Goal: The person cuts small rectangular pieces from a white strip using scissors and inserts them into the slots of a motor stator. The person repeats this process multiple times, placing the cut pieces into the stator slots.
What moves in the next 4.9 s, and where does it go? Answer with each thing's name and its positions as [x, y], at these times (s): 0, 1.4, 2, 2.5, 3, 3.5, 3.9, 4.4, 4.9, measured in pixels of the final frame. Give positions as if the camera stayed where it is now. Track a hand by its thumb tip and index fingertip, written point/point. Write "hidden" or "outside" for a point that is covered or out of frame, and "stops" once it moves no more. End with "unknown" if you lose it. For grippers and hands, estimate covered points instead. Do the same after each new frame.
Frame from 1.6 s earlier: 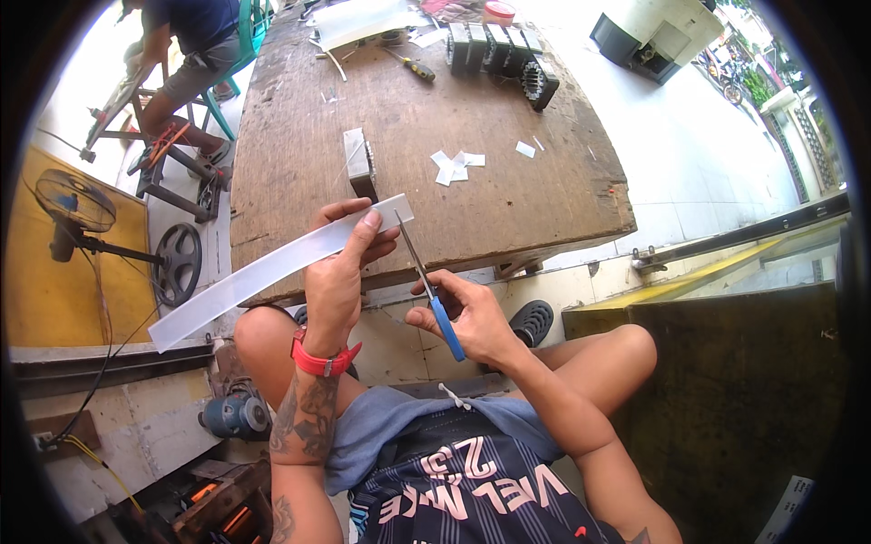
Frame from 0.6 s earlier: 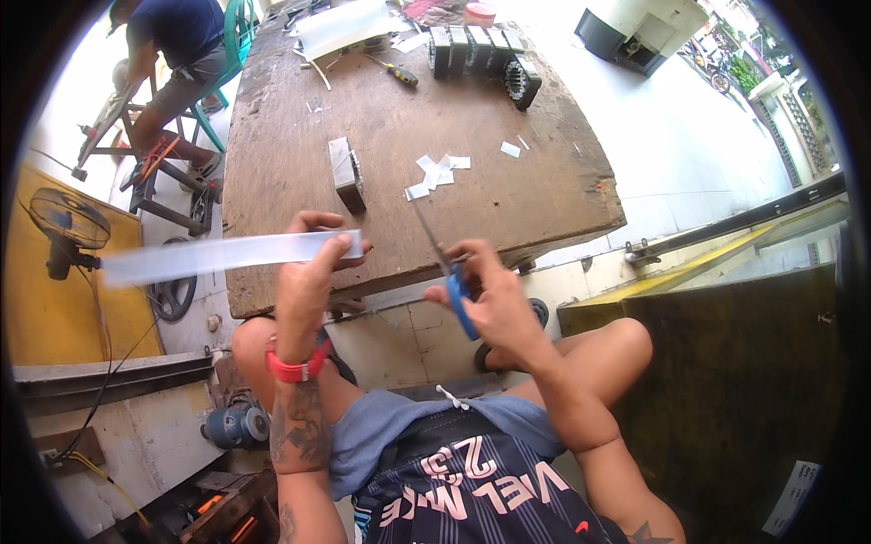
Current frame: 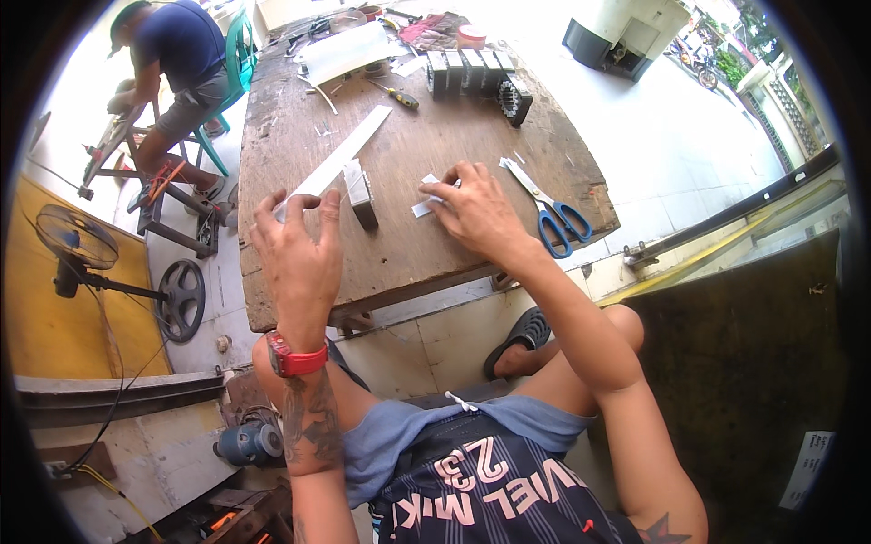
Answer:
square metal motor stator: [361, 193] [375, 237] [350, 234] [369, 227] [374, 231] [372, 230] [373, 233] [373, 231] [354, 225]
small white rectangular piece: hidden hidden hidden hidden [411, 213] [403, 224] [403, 226] [402, 229] hidden
left hand: [330, 203]/[307, 207] [337, 232]/[355, 192] [306, 226]/[332, 196] [306, 213]/[361, 185] [317, 220]/[357, 187] [317, 218]/[355, 187] [320, 221]/[357, 190] [319, 223]/[355, 189] [294, 222]/[339, 188]
right hand: [437, 202]/[439, 193] [421, 242]/[399, 219] [394, 236]/[394, 217] [437, 197]/[439, 187] [416, 221]/[417, 205] [411, 235]/[406, 211] [412, 241]/[403, 222] [407, 239]/[405, 215] [449, 193]/[455, 177]

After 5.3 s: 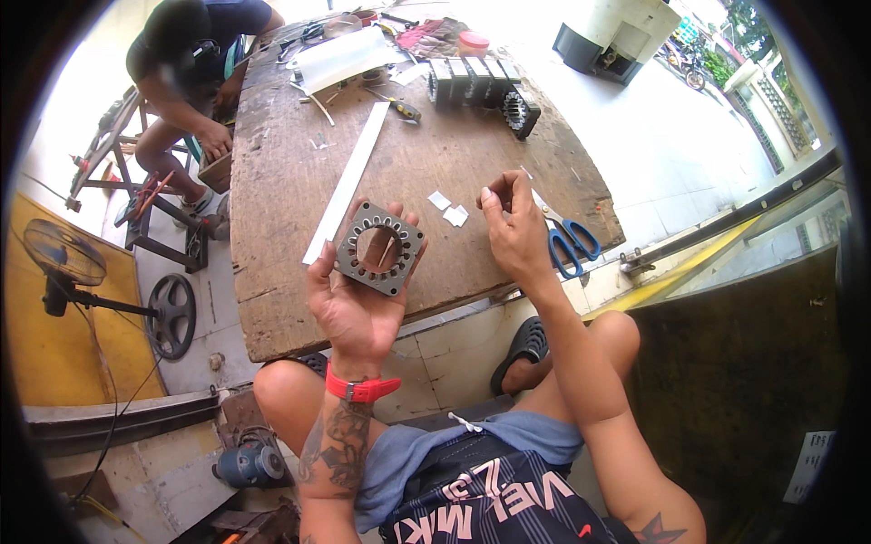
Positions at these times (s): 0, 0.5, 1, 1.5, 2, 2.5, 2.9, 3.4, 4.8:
square metal motor stator: [378, 249] [377, 257] [400, 275] [391, 267] [357, 248] [339, 246] [339, 244] [335, 243] [382, 263]
small white rectangular piece: [435, 160] [389, 117] [389, 117] [389, 117] [389, 117] hidden hidden hidden [401, 252]
left hand: [329, 241]/[363, 201] [395, 252]/[366, 208] [339, 231]/[400, 216] [341, 229]/[394, 218] [295, 230]/[355, 203] [261, 240]/[326, 203] [264, 237]/[325, 203] [259, 236]/[320, 201] [340, 251]/[368, 214]
right hand: [483, 192]/[489, 192] [439, 235]/[440, 218] [418, 284]/[406, 264] [435, 266]/[429, 250] [410, 132]/[419, 127] [400, 140]/[412, 128] [392, 123]/[398, 116] [397, 129]/[404, 120] [424, 267]/[415, 241]

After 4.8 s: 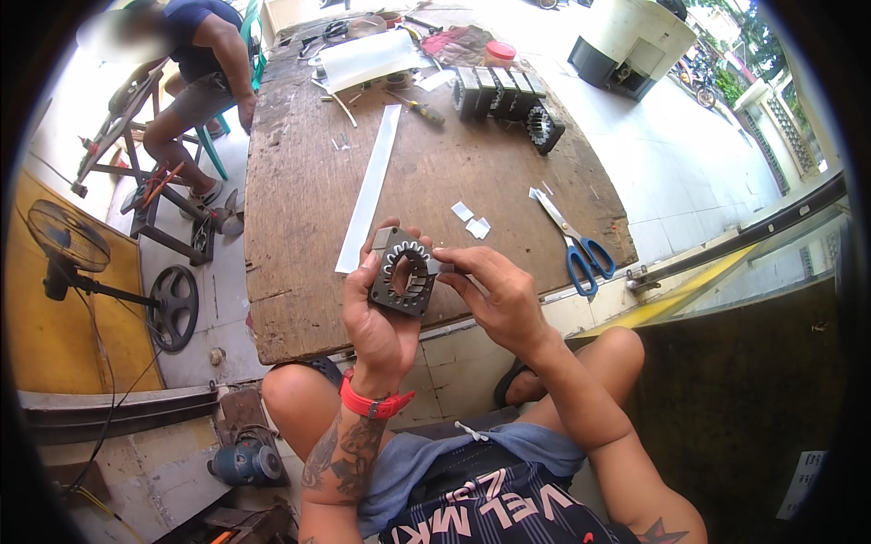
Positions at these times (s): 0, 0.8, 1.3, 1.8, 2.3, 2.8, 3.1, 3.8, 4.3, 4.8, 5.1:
square metal motor stator: [404, 272] [406, 277] [400, 269] [400, 266] [400, 264] [369, 248] [376, 248] [393, 257] [401, 262] stops
small white rectangular piece: [461, 211] [461, 211] [461, 211] [461, 211] [461, 211] [461, 205] [473, 209] [437, 247] [427, 251] hidden hidden
left hand: [364, 257]/[392, 221] [372, 263]/[390, 224] [363, 256]/[389, 222] [362, 248]/[390, 216] [367, 245]/[393, 213] [315, 243]/[354, 214] [321, 241]/[356, 210] [335, 243]/[379, 216] [349, 244]/[387, 217] stops
right hand: [446, 278]/[440, 252] [450, 287]/[438, 259] [420, 302]/[428, 257] [432, 307]/[431, 260] [423, 311]/[428, 263] [458, 210]/[473, 202] [461, 217]/[467, 210] [441, 261]/[437, 235] [440, 268]/[433, 248] [452, 265]/[431, 243] [438, 264]/[436, 234]

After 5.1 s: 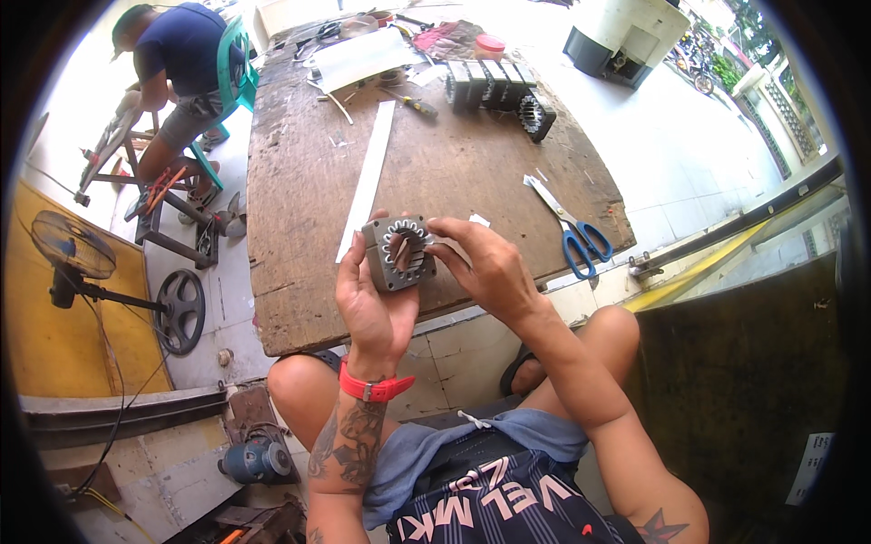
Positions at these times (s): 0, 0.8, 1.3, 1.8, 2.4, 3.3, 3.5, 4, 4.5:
square metal motor stator: [400, 252] [383, 247] [395, 252] [399, 256] [396, 253] [394, 246] [399, 248] [399, 251] [385, 247]
small white rectangular piece: hidden [478, 225] [437, 243] [427, 251] [429, 244] hidden hidden hidden hidden
small white rectangular piece: [479, 220] [479, 220] [479, 220] [479, 220] [479, 220] [442, 241] [440, 247] hidden hidden
left hand: [349, 237]/[383, 211] [322, 236]/[367, 205] [337, 235]/[383, 208] [344, 240]/[385, 211] [336, 242]/[378, 211] [336, 238]/[378, 202] [344, 239]/[381, 202] [345, 242]/[382, 202] [331, 242]/[371, 201]
right hand: [435, 252]/[432, 222] [486, 224]/[497, 220] [443, 252]/[438, 228] [438, 264]/[433, 246] [430, 267]/[427, 235] [446, 251]/[442, 227] [442, 256]/[443, 235] [443, 260]/[432, 240] [427, 274]/[424, 241]

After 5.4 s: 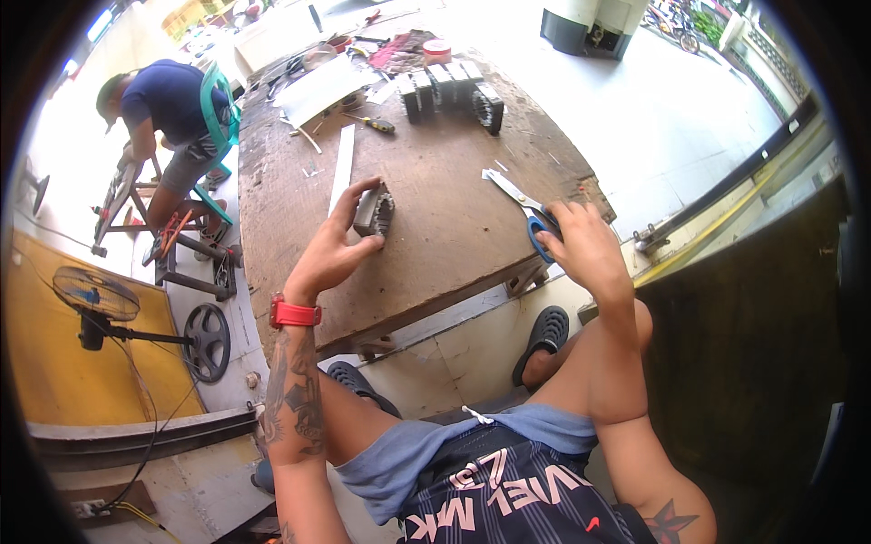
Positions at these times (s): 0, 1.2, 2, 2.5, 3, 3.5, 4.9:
long white insulation strip: [339, 193] [334, 209] [372, 326] [357, 325] [295, 297] [311, 304] [319, 306]
blue-handled scissors: [531, 207] [533, 211] [516, 197] [523, 194] [460, 300] [441, 307] [448, 305]
left hand: [373, 238]/[371, 183] [331, 246]/[312, 238] [367, 254]/[359, 259] [354, 252]/[347, 246] [355, 252]/[352, 230] [377, 262]/[373, 240] [395, 268]/[388, 248]
right hand: [541, 234]/[553, 215] [555, 244]/[553, 211] [533, 225]/[531, 185] [532, 231]/[533, 183] [447, 325]/[458, 306] [426, 333]/[438, 313] [429, 324]/[445, 312]

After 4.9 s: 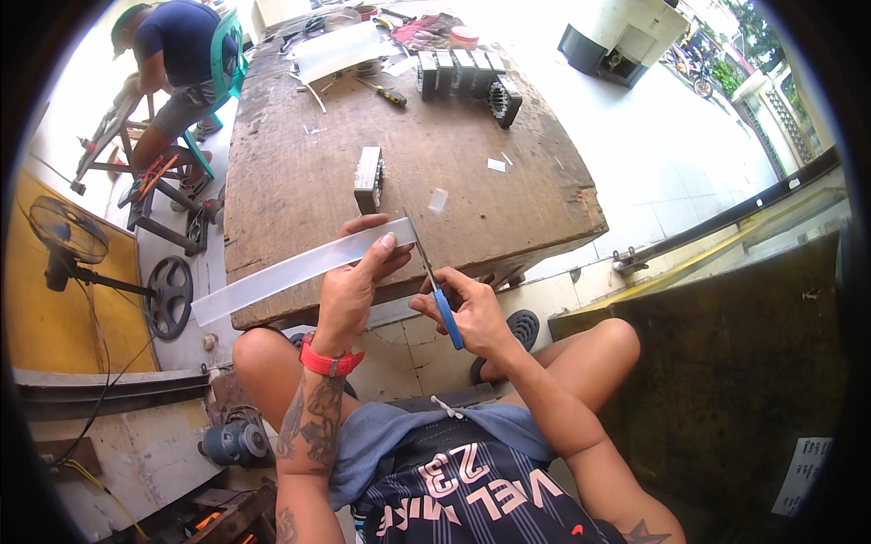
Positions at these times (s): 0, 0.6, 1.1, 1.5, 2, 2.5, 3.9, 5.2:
long white insulation strip: [299, 267] [301, 267] [304, 267] [303, 268] [288, 271] [305, 268] [310, 264] [310, 231]
blue-handled scissors: [435, 286] [428, 296] [429, 295] [429, 295] [431, 288] [425, 295] [423, 298] [534, 207]
left hand: [386, 239]/[381, 218] [371, 234]/[366, 219] [374, 235]/[370, 220] [375, 235]/[371, 220] [360, 231]/[356, 218] [373, 235]/[367, 221] [368, 234]/[365, 220] [358, 164]/[368, 175]
right hand: [410, 303]/[426, 295] [405, 321]/[422, 298] [405, 318]/[421, 300] [404, 315]/[418, 304] [405, 315]/[421, 297] [401, 319]/[419, 299] [399, 318]/[414, 304] [433, 206]/[441, 198]

